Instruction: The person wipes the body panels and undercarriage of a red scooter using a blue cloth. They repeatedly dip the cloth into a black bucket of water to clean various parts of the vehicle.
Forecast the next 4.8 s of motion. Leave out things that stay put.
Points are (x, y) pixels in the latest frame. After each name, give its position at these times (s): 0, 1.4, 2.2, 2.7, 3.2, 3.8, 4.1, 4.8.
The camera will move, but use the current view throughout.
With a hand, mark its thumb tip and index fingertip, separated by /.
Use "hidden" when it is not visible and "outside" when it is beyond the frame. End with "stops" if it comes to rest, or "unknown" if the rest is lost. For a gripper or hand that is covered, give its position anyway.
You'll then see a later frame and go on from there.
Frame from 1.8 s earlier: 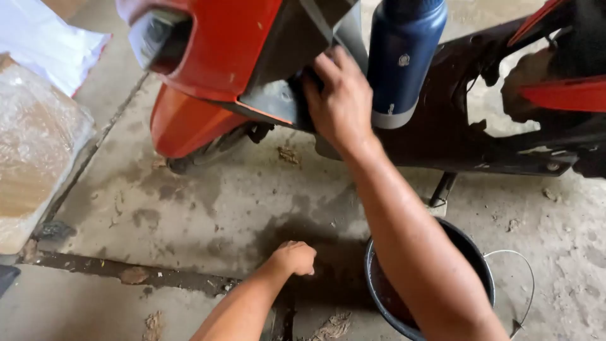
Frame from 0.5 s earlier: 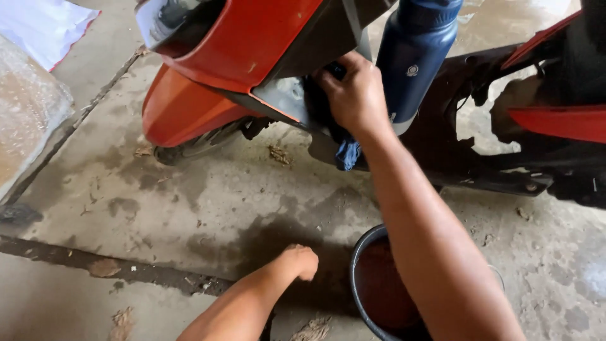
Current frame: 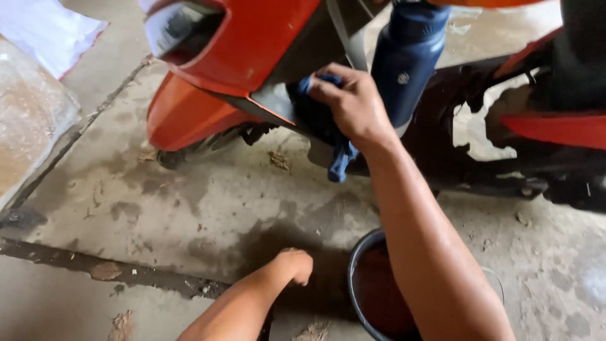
blue cloth: (333, 133) (327, 122) (302, 130) (311, 114) (310, 148) (333, 157) (341, 156) (339, 159)
left hand: (305, 285)/(297, 280) (311, 293)/(301, 288) (304, 287)/(296, 276) (305, 287)/(298, 278) (311, 289)/(301, 283) (310, 297)/(303, 287) (304, 286)/(299, 284) (307, 284)/(298, 280)
right hand: (307, 85)/(310, 88) (309, 82)/(312, 71) (295, 109)/(290, 97) (289, 97)/(295, 95) (303, 88)/(307, 74) (323, 83)/(338, 82) (340, 86)/(353, 65) (322, 96)/(319, 74)

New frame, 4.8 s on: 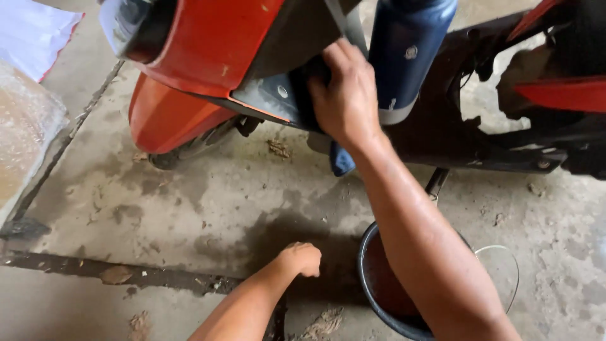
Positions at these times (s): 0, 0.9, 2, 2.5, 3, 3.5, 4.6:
blue cloth: (341, 152) (332, 186) (381, 170) (351, 120) (333, 117) (333, 114) (364, 119)
navy blue water bottle: (409, 53) (409, 53) (422, 55) (414, 35) (428, 38) (423, 26) (415, 11)
left hand: (315, 274)/(306, 270) (320, 200)/(314, 188) (408, 59)/(373, 21) (407, 31)/outside (416, 18)/outside (409, 13)/outside (415, 15)/outside
right hand: (318, 81)/(313, 56) (350, 156)/(351, 151) (396, 147)/(393, 146) (369, 114)/(354, 104) (336, 126)/(329, 115) (338, 118)/(329, 114) (324, 92)/(314, 62)

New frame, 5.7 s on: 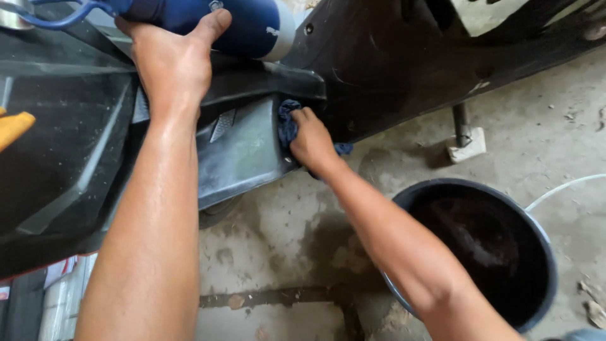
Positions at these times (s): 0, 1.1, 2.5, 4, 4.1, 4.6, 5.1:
blue cloth: (290, 125) (291, 131) (281, 169) (310, 181) (316, 182) (329, 177) (180, 175)
navy blue water bottle: (227, 21) (242, 36) (255, 40) (262, 88) (243, 92) (230, 94) (230, 94)
left hand: (224, 13)/(141, 11) (225, 14)/outside (230, 18)/(186, 24) (235, 69)/(178, 83) (241, 101)/(151, 82) (311, 271)/(299, 265) (308, 266)/(303, 252)
right hand: (301, 139)/(290, 117) (228, 132)/(226, 126) (189, 231)/(195, 222) (296, 141)/(295, 135) (306, 142)/(306, 139) (327, 151)/(337, 160) (177, 157)/(187, 157)

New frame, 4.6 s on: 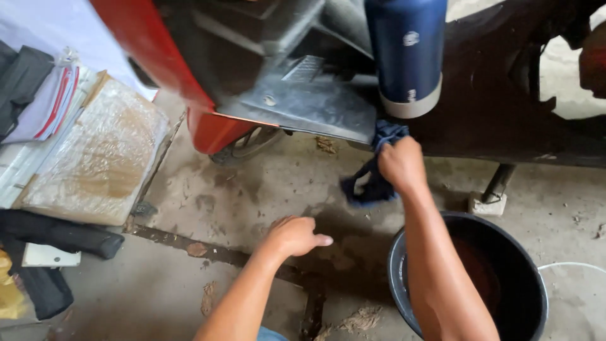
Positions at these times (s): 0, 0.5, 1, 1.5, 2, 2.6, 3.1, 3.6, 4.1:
blue cloth: (374, 170) (307, 91) (355, 80) (334, 73) (344, 56) (268, 101) (275, 98) (251, 70) (251, 126)
left hand: (331, 241)/(313, 233) (326, 236)/(317, 224) (321, 237)/(317, 224) (332, 237)/(328, 218) (336, 242)/(333, 221) (341, 241)/(337, 222) (336, 241)/(334, 220) (338, 241)/(335, 226) (347, 243)/(342, 225)
right hand: (386, 148)/(387, 160) (320, 73)/(323, 79) outside (317, 62)/(356, 16) (353, 37)/(371, 3) (257, 100)/(266, 93) (284, 105)/(276, 105) (279, 77)/(273, 78) (266, 90)/(270, 86)

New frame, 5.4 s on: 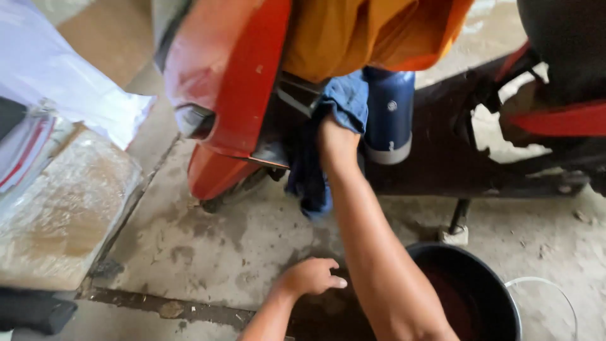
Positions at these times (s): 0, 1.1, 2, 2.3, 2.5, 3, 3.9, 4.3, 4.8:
blue cloth: (320, 142) (332, 162) (321, 157) (318, 183) (326, 173) (319, 192) (290, 179) (290, 190) (289, 178)
left hand: (343, 282)/(335, 266) (355, 282)/(344, 277) (350, 281)/(341, 264) (349, 279)/(341, 262) (343, 278)/(334, 263) (352, 283)/(342, 265) (350, 278)/(343, 276) (326, 267)/(347, 269) (345, 281)/(342, 271)
right hand: (338, 85)/(350, 64) (326, 119)/(330, 112) (319, 117)/(319, 117) (306, 127)/(306, 118) (316, 118)/(322, 115) (284, 164)/(285, 156) (282, 164)/(292, 175) (286, 165)/(288, 172) (281, 171)/(292, 182)

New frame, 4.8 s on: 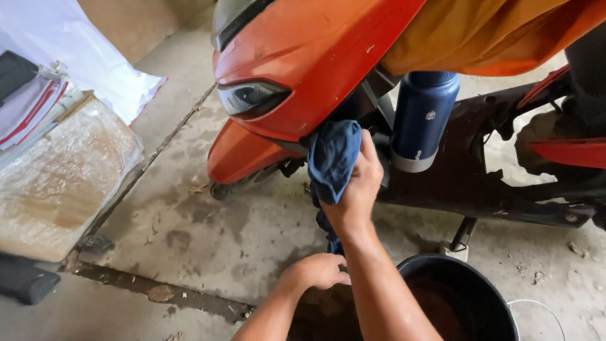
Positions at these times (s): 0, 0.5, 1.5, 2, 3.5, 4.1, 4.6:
blue cloth: (331, 169) (335, 173) (333, 232) (333, 233) (326, 217) (359, 224) (362, 223)
left hand: (354, 281)/(349, 272) (356, 278)/(344, 267) (318, 192)/(318, 222) (310, 188)/(309, 193) (335, 232)/(341, 210) (352, 272)/(345, 231) (361, 277)/(351, 231)
right hand: (323, 160)/(334, 173) (324, 164)/(328, 161) (396, 231)/(397, 233) (336, 248)/(347, 240) (353, 111)/(354, 122) (341, 126)/(338, 113) (345, 122)/(349, 124)

